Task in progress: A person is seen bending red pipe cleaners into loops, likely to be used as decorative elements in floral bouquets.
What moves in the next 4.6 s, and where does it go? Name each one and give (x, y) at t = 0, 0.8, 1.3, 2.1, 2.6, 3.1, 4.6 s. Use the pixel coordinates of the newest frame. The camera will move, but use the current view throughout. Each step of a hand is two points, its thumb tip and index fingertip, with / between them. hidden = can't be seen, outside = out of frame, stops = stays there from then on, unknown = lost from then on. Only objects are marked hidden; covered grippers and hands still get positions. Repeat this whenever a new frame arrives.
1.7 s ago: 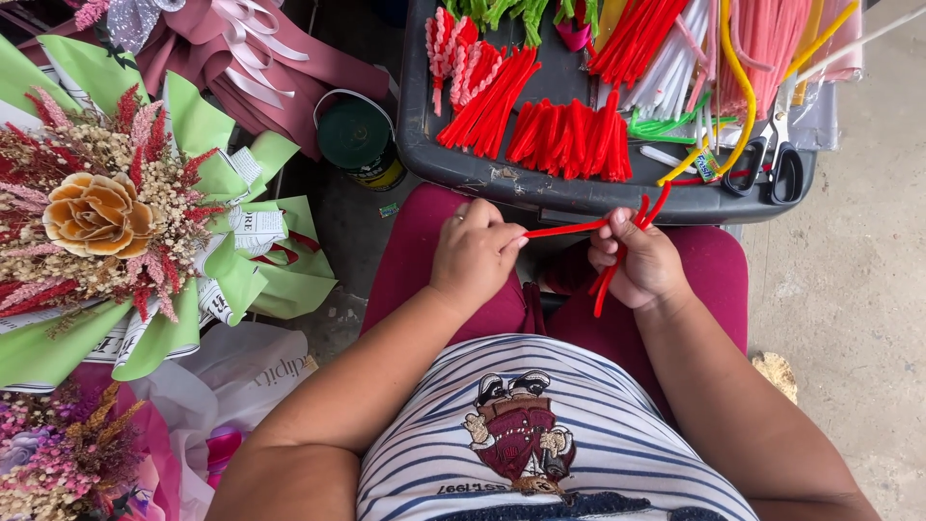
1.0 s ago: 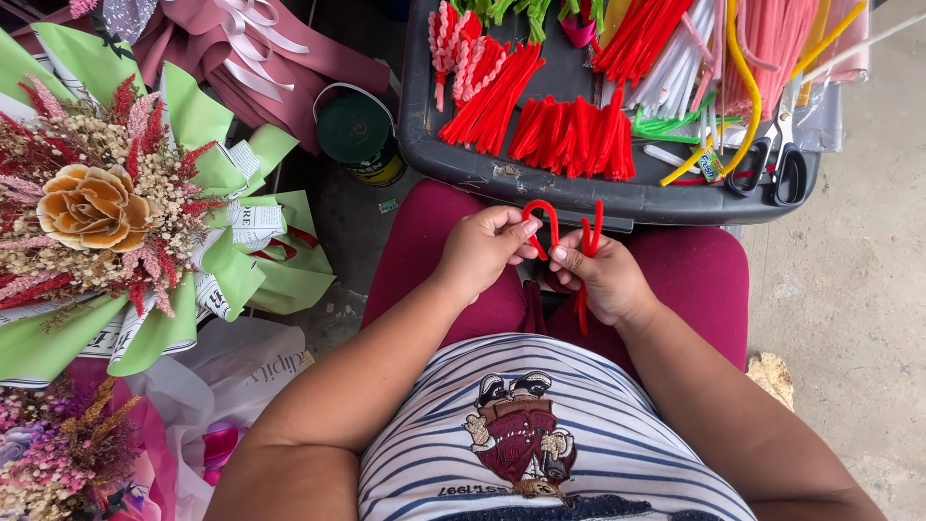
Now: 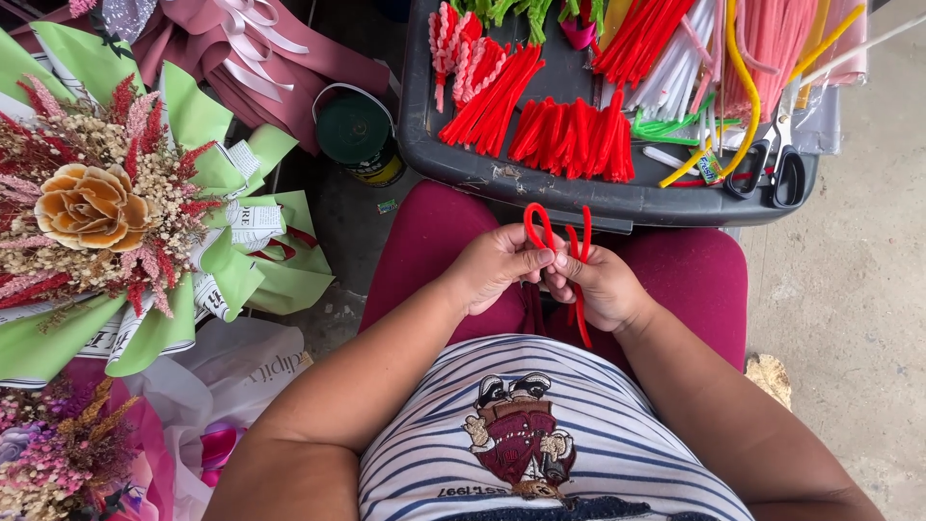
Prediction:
red pipe cleaner: (537, 220) (531, 235) (540, 222) (520, 125) hidden hidden hidden
red pipe cleaner: (576, 275) (576, 272) (578, 267) (588, 268) (583, 250) (584, 239) (539, 214)
red pipe cleaner: (583, 260) (583, 260) (586, 257) (598, 248) (606, 245) (638, 233) (578, 240)
left hand: (560, 252)/(562, 241) (532, 227)/(538, 223) (521, 214)/(518, 202) (516, 124)/(514, 121) (565, 256)/(548, 256) (551, 267)/(555, 272) (542, 238)/(541, 231)
right hand: (550, 255)/(552, 266) (552, 257)/(552, 267) (553, 247)/(553, 256) (573, 234)/(559, 239) (602, 211)/(570, 227) (618, 207)/(596, 212) (552, 247)/(551, 259)

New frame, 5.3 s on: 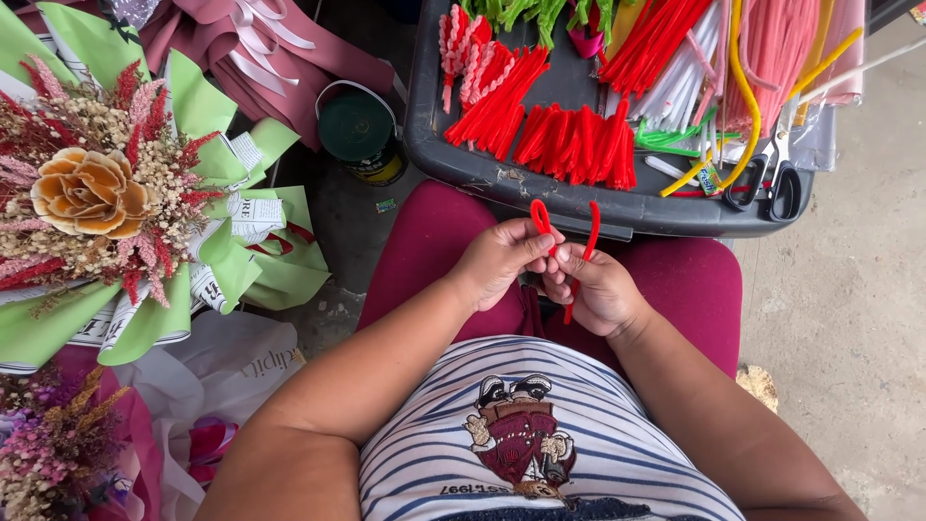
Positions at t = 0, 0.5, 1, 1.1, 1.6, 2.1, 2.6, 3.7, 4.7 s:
red pipe cleaner: (541, 223) (541, 233) (522, 172) (511, 132) hidden hidden hidden hidden hidden
red pipe cleaner: (584, 260) (586, 260) (590, 258) (593, 256) (589, 258) (540, 244) (532, 235) (549, 220) (544, 238)
left hand: (555, 237)/(559, 235) (525, 199)/(531, 197) (530, 184)/(525, 193) (510, 150)/(499, 145) (518, 129)/(524, 116) (529, 234)/(517, 235) (495, 219)/(493, 224) (541, 232)/(541, 228) (551, 229)/(555, 227)
right hand: (556, 249)/(549, 265) (558, 251)/(550, 266) (565, 241)/(549, 249) (570, 238)/(554, 246) (562, 240)/(547, 252) (556, 259)/(550, 254) (570, 252)/(563, 250) (547, 255)/(547, 264) (559, 265)/(552, 277)

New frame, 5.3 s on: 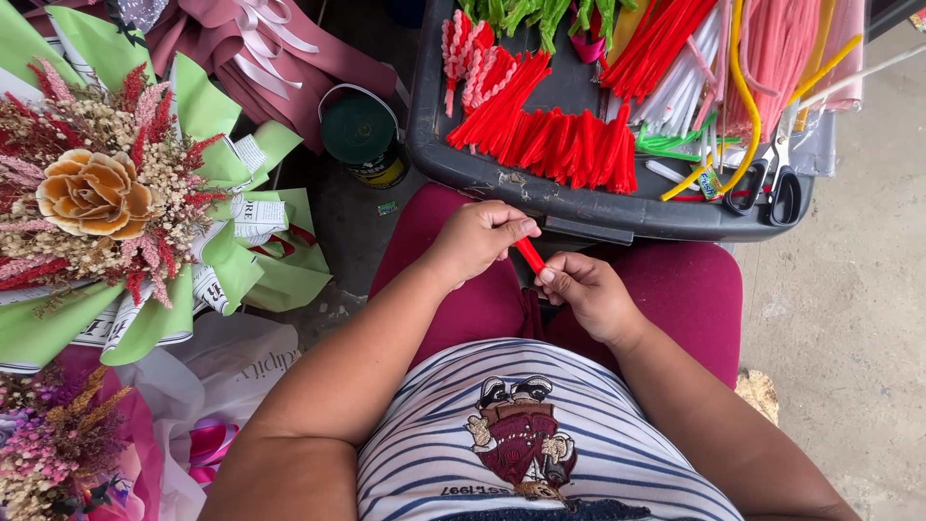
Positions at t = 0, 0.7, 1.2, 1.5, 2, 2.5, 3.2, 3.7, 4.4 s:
red pipe cleaner: (530, 255) (532, 246) (554, 219) (531, 187) hidden hidden hidden hidden hidden
red pipe cleaner: hidden hidden hidden hidden hidden hidden (519, 96) (547, 91) (553, 211)
red pipe cleaner: hidden hidden hidden hidden hidden hidden (524, 98) (550, 91) (623, 244)
red pipe cleaner: hidden hidden hidden hidden hidden hidden (527, 99) (553, 92) (624, 247)
red pipe cleaner: hidden hidden hidden hidden hidden hidden (529, 101) (554, 93) (627, 248)
left hand: (534, 222)/(536, 227) (509, 228)/(515, 233) (544, 229)/(539, 212) (533, 181)/(529, 183) (504, 97)/(507, 109) (503, 136)/(497, 135) (503, 123)/(497, 115) (513, 132)/(515, 134) (537, 242)/(546, 257)
right hand: (542, 272)/(543, 285) (548, 260)/(550, 267) (564, 245)/(564, 254) (555, 253)/(550, 248) (561, 249)/(551, 251) (557, 249)/(553, 253) (553, 253)/(550, 255) (558, 248)/(555, 250) (635, 219)/(616, 227)

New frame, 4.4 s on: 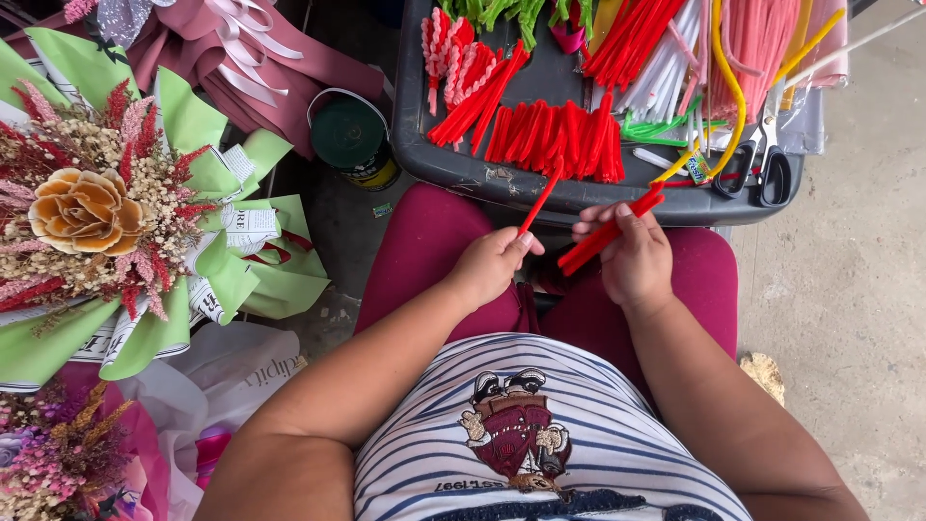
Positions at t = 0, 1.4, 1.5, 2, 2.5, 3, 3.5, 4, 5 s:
red pipe cleaner: (538, 203) (534, 222) (534, 222) (525, 240) (524, 236) (534, 238) (508, 169) (507, 121) (496, 133)
red pipe cleaner: (609, 232) (570, 258) (570, 258) (567, 268) (566, 269) (569, 267) (574, 253) (580, 249) (557, 227)
red pipe cleaner: (611, 234) (573, 259) (573, 259) (570, 268) (569, 269) (572, 269) (577, 254) (583, 251) (586, 235)
red pipe cleaner: (613, 236) (575, 259) (575, 259) (573, 268) (572, 269) (574, 269) (578, 254) (585, 250) (593, 234)
left hand: (524, 235)/(534, 249) (530, 235)/(529, 226) (530, 235)/(527, 227) (566, 275)/(565, 249) (548, 253)/(553, 247) (506, 205)/(511, 201) (516, 174)/(508, 188) (512, 133)/(518, 126) (534, 184)/(531, 180)
right hand: (620, 206)/(601, 215) (538, 251)/(544, 251) (538, 250)/(544, 252) (543, 261)/(549, 263) (546, 263)/(547, 265) (552, 263)/(549, 262) (561, 242)/(553, 222) (579, 228)/(569, 216) (563, 234)/(563, 233)

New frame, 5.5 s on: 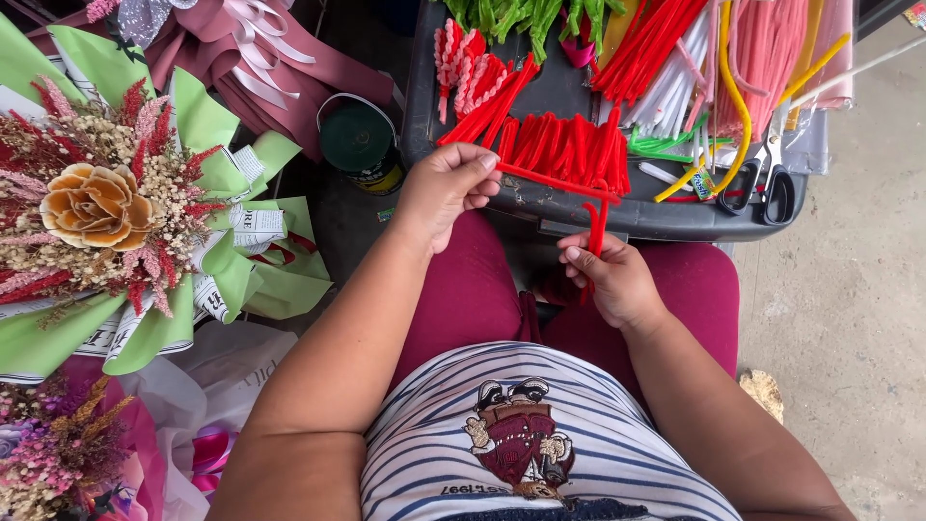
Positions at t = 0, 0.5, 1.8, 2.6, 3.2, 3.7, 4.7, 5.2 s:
red pipe cleaner: (553, 181) (561, 208) (578, 184) (575, 208) (561, 229) (554, 234) (511, 142) hidden
red pipe cleaner: (593, 250) (632, 241) (617, 245) (596, 253) (590, 262) (590, 262) (600, 253) (582, 234)
red pipe cleaner: (599, 243) (643, 229) (628, 231) (605, 238) (594, 247) (595, 247) (606, 240) (603, 238)
left hand: (494, 158)/(496, 158) (508, 181)/(509, 175) (551, 217)/(554, 207) (576, 229)/(571, 224) (571, 233)/(575, 228) (530, 183)/(539, 178) (515, 148)/(510, 140) (561, 227)/(563, 204)
right hand: (567, 251)/(565, 244) (629, 219)/(619, 205) (592, 229)/(591, 229) (573, 237)/(572, 247) (572, 250)/(569, 262) (569, 257)/(566, 265) (598, 233)/(579, 229) (584, 237)/(576, 240)

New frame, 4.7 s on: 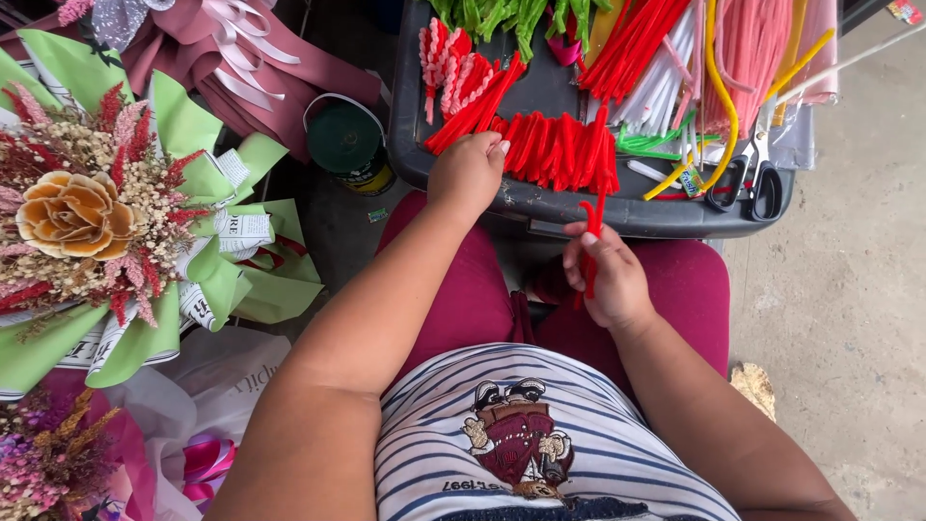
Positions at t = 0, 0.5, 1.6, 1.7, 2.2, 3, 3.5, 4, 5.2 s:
red pipe cleaner: (589, 253) (571, 234) (526, 215) (520, 232) (556, 209) (555, 205) (531, 237) (528, 246) hidden
red pipe cleaner: (595, 240) (592, 238) (593, 233) (605, 227) (639, 213) (584, 229) (567, 240) (567, 241) (529, 252)
left hand: (503, 148)/(498, 140) (549, 228)/(551, 205) (484, 169)/(484, 169) (491, 195)/(489, 187) (512, 247)/(522, 238) (548, 242)/(547, 235) (553, 258)/(551, 252) (501, 203)/(501, 202) (510, 251)/(510, 250)
right hand: (587, 233)/(568, 229) (574, 237)/(565, 240) (566, 240)/(559, 236) (577, 234)/(570, 228) (599, 227)/(595, 215) (550, 246)/(551, 257) (543, 269)/(544, 277) (544, 273)/(543, 281) (531, 269)/(528, 254)

